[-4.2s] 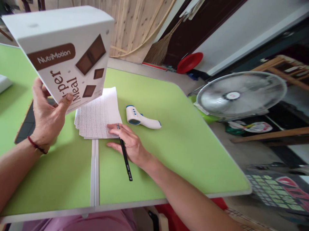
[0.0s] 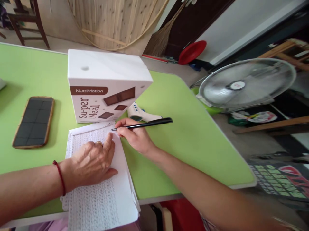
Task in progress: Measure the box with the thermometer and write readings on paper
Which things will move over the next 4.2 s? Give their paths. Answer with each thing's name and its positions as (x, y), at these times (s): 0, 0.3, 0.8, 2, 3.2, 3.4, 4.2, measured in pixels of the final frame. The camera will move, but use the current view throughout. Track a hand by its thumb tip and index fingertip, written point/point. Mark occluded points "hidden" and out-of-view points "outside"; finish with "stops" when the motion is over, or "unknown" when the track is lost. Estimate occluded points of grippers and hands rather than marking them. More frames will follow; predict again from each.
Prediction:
black pen: (143, 125) (148, 135) (145, 134) (141, 135) stops

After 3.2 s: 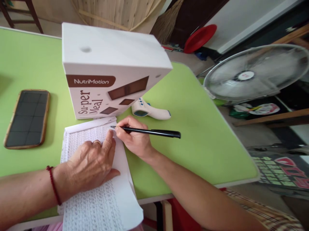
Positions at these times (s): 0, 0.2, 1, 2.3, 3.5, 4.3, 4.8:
white NutriMotion box: (112, 75) (112, 75) (112, 75) (112, 75) (112, 75) (112, 75) (106, 79)
black pen: (146, 132) (146, 132) (147, 132) (147, 131) (157, 136) (109, 142) (107, 148)
right hand: (117, 126)/(119, 131) (117, 127)/(119, 131) (118, 126)/(119, 131) (117, 126)/(119, 130) (124, 123)/(123, 124) (122, 145)/(116, 145) (106, 169)/(109, 151)

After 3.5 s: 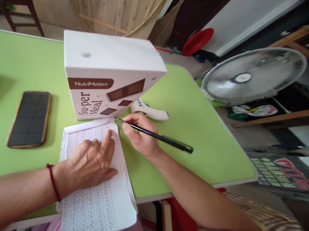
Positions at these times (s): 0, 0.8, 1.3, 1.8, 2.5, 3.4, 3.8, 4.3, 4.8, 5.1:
white NutriMotion box: (111, 78) (111, 78) (105, 81) (115, 99) (116, 99) (114, 97) (117, 98) stops
black pen: (154, 135) (108, 141) (107, 147) stops
white and blue infrared thermometer: (148, 112) (148, 112) (148, 112) (148, 112) (208, 114) (128, 158) (130, 158) stops
right hand: (123, 123)/(122, 124) (121, 145)/(116, 145) (106, 169)/(108, 151) (125, 156)/(123, 157) (165, 122)/(168, 108) (113, 175)/(118, 160) (114, 172)/(115, 160) (116, 170)/(121, 163) (114, 168)/(125, 165) (113, 168)/(124, 164)

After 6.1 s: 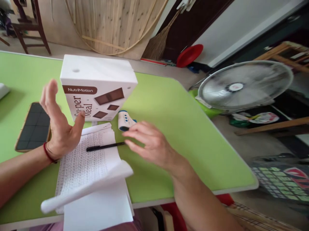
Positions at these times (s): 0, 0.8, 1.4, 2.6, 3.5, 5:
handwritten paper pad: (92, 176) (92, 176) (92, 176) (93, 165) (103, 149) (95, 152)
black pen: (106, 146) (146, 135) (139, 139) (133, 129) stops
right hand: (126, 137)/(121, 132) (120, 134)/(121, 132) (115, 133)/(114, 132) (109, 140)/(105, 124) (133, 139)/(126, 121) (128, 160)/(123, 163)

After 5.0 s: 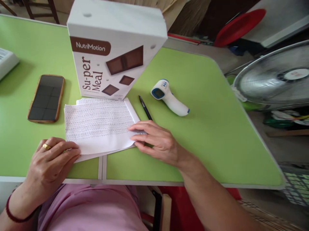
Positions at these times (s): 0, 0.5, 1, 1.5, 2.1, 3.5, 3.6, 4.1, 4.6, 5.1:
left hand: (73, 153)/(81, 153) (72, 148)/(75, 148) (73, 143)/(71, 149) (73, 142)/(70, 150) (73, 141)/(68, 151) (68, 147)/(103, 142) (63, 148)/(98, 143) (38, 160)/(79, 147) (71, 151)/(70, 131) (86, 169)/(95, 158)
right hand: (136, 139)/(130, 142) (136, 137)/(132, 140) (135, 135)/(136, 140) (134, 133)/(136, 139) (133, 133)/(136, 138) (128, 141)/(111, 141) (131, 140)/(115, 141) (150, 133)/(136, 138) (148, 138)/(138, 131) (127, 156)/(121, 152)

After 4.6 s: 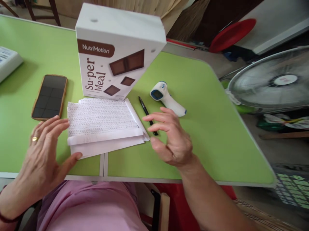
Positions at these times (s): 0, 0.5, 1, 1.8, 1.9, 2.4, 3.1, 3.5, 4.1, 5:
white NutriMotion box: (116, 53) (116, 53) (116, 53) (116, 53) (116, 53) (116, 53) (116, 53) (116, 53) (105, 44) (123, 52)
handwritten paper pad: (105, 126) (105, 126) (105, 126) (105, 126) (104, 128) (108, 140) (115, 166) (113, 149) (104, 142) (104, 142)
left hand: (73, 148)/(73, 128) (87, 167)/(96, 156) (79, 162)/(91, 147) (89, 150)/(93, 108) (90, 149)/(95, 105) (118, 137)/(109, 83) (87, 139)/(92, 119) (119, 183)/(124, 139) (117, 193)/(131, 143) (124, 183)/(131, 136)
right hand: (148, 136)/(139, 129) (127, 154)/(122, 150) (139, 142)/(143, 144) (128, 129)/(134, 114) (128, 128)/(132, 125) unknown

